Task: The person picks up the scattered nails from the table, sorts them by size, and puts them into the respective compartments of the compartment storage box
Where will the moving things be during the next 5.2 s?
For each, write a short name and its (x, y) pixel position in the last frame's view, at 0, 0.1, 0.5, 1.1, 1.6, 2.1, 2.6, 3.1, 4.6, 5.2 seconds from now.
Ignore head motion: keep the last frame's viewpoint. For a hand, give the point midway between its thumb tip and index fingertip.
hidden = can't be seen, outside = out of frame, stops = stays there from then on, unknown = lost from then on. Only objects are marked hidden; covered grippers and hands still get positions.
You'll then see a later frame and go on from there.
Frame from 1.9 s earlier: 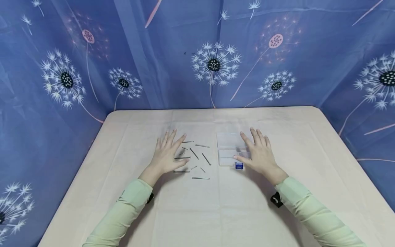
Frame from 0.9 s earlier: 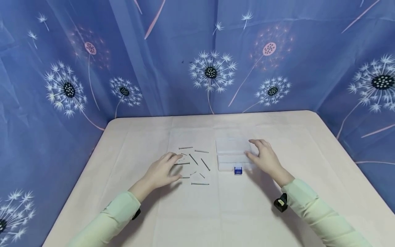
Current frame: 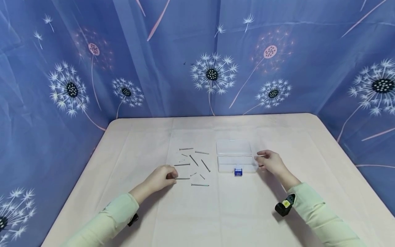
long metal nail: (183, 178) (182, 179) (182, 177) (182, 178) (184, 172) (198, 166) (214, 156) (226, 153) (232, 161) (232, 161)
left hand: (178, 180) (177, 180) (177, 181) (178, 181) (180, 175) (195, 167) (210, 158) (222, 153) (219, 153) (196, 159)

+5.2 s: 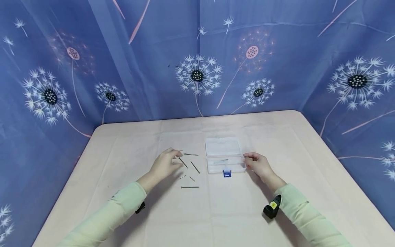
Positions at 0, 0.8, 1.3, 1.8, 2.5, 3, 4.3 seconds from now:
long metal nail: (171, 168) (173, 168) (174, 170) (171, 166) (175, 155) (193, 154) (223, 155)
left hand: (185, 161) (172, 170) (171, 170) (167, 164) (173, 156) (189, 155) (221, 155)

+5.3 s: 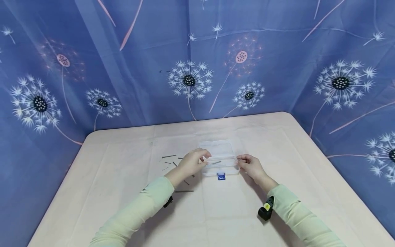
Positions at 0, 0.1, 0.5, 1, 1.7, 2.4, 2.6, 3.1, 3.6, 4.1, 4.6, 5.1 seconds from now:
long metal nail: (185, 191) (185, 191) (185, 191) (185, 191) (186, 192) (187, 186) (188, 182) (196, 169) (207, 159) (214, 158) (216, 161) (216, 161)
left hand: (211, 160) (209, 160) (200, 168) (188, 182) (183, 192) (184, 187) (185, 182) (193, 169) (205, 159) (213, 158) (217, 160) (216, 159)

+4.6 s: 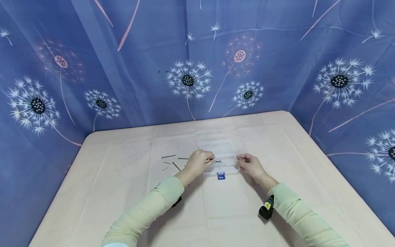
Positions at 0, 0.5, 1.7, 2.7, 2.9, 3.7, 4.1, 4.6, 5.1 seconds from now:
long metal nail: (189, 173) (189, 173) (189, 173) (189, 172) (189, 172) (190, 160) (194, 156) (203, 154) (211, 155)
left hand: (216, 159) (215, 159) (192, 166) (190, 171) (190, 171) (189, 160) (192, 156) (201, 155) (211, 155)

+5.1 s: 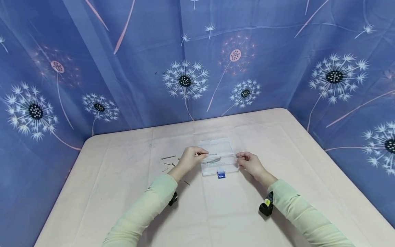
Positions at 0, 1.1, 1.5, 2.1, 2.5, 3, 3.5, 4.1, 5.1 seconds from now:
long metal nail: (210, 154) (217, 160) (213, 161) (213, 161) (213, 161) (213, 161) (213, 161) (213, 161) hidden
long metal nail: (185, 159) (185, 159) (185, 159) (185, 159) (185, 159) (182, 161) (182, 159) (191, 154) (208, 158)
left hand: (210, 154) (218, 159) (207, 154) (191, 153) (184, 158) (180, 161) (181, 159) (190, 154) (206, 159)

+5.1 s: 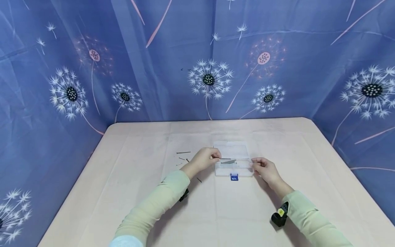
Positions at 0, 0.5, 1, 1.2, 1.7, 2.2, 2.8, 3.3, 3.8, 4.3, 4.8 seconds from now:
long metal nail: (183, 152) (183, 152) (183, 152) (183, 152) (183, 152) (183, 152) (183, 152) (184, 151) (182, 147) (188, 145) (202, 147)
left hand: (222, 159) (228, 162) (226, 158) (224, 156) (213, 154) (195, 149) (181, 151) (180, 152) (178, 148) (185, 146) (198, 148)

